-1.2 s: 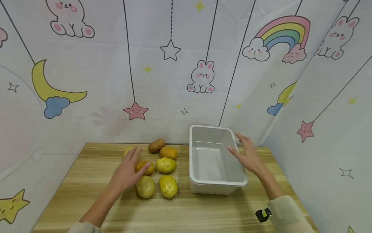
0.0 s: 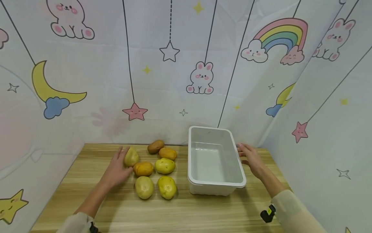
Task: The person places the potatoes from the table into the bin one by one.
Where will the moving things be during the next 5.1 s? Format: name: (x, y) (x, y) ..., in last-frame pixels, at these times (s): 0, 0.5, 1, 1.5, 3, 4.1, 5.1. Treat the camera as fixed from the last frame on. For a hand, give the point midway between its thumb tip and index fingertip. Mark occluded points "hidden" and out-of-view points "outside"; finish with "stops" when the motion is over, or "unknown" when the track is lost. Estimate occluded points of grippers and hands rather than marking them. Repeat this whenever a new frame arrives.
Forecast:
right hand: (234, 143) (229, 146) (229, 147) stops

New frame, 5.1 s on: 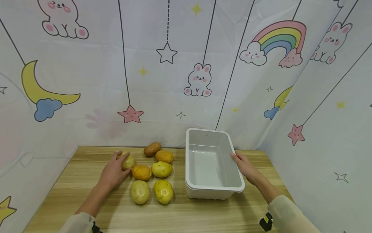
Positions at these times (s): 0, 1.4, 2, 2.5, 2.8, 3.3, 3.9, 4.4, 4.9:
pale yellow potato: (127, 162) (123, 161) (129, 156) (137, 154) (140, 154) (148, 156) (153, 156) (156, 156) (161, 157)
left hand: (129, 160) (126, 159) (132, 155) (139, 154) (143, 154) (150, 156) (156, 155) (159, 155) (163, 156)

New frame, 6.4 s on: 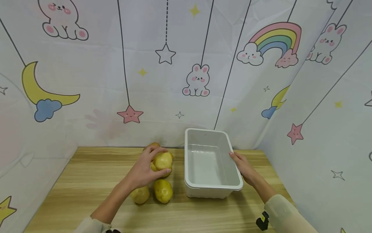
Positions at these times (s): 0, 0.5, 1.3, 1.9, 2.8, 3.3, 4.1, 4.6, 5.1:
pale yellow potato: (163, 161) (166, 163) (171, 165) (178, 165) (185, 164) (190, 166) (195, 168) (198, 169) (200, 170)
left hand: (167, 160) (171, 164) (176, 167) (181, 165) (188, 167) (193, 169) (198, 171) (200, 171) (202, 172)

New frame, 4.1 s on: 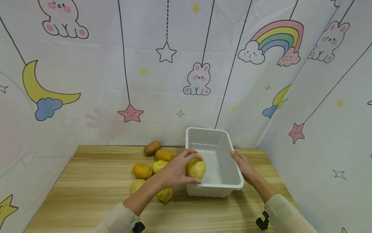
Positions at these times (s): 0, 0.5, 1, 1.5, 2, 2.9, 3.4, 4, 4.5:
pale yellow potato: (196, 168) (199, 168) (200, 169) (199, 169) (199, 170) (199, 171) (197, 174) (211, 181) (211, 181)

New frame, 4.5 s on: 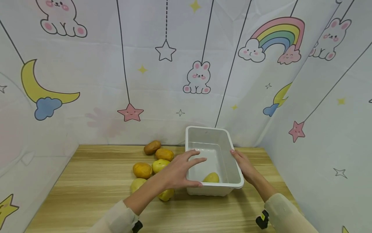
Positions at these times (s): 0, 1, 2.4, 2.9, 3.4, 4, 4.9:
left hand: (201, 171) (190, 169) (167, 153) (160, 150) (154, 151) (149, 154) (145, 162)

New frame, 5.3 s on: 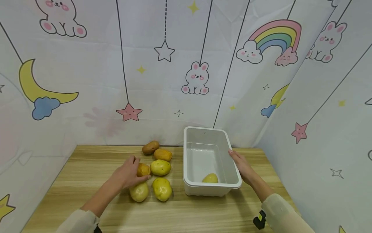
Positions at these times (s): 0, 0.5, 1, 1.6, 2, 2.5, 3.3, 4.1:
orange potato: (142, 170) (143, 170) (143, 170) (141, 168) (142, 166) (144, 162) (146, 161) (149, 159)
left hand: (142, 167) (143, 168) (142, 168) (142, 165) (142, 163) (144, 160) (147, 159) (150, 158)

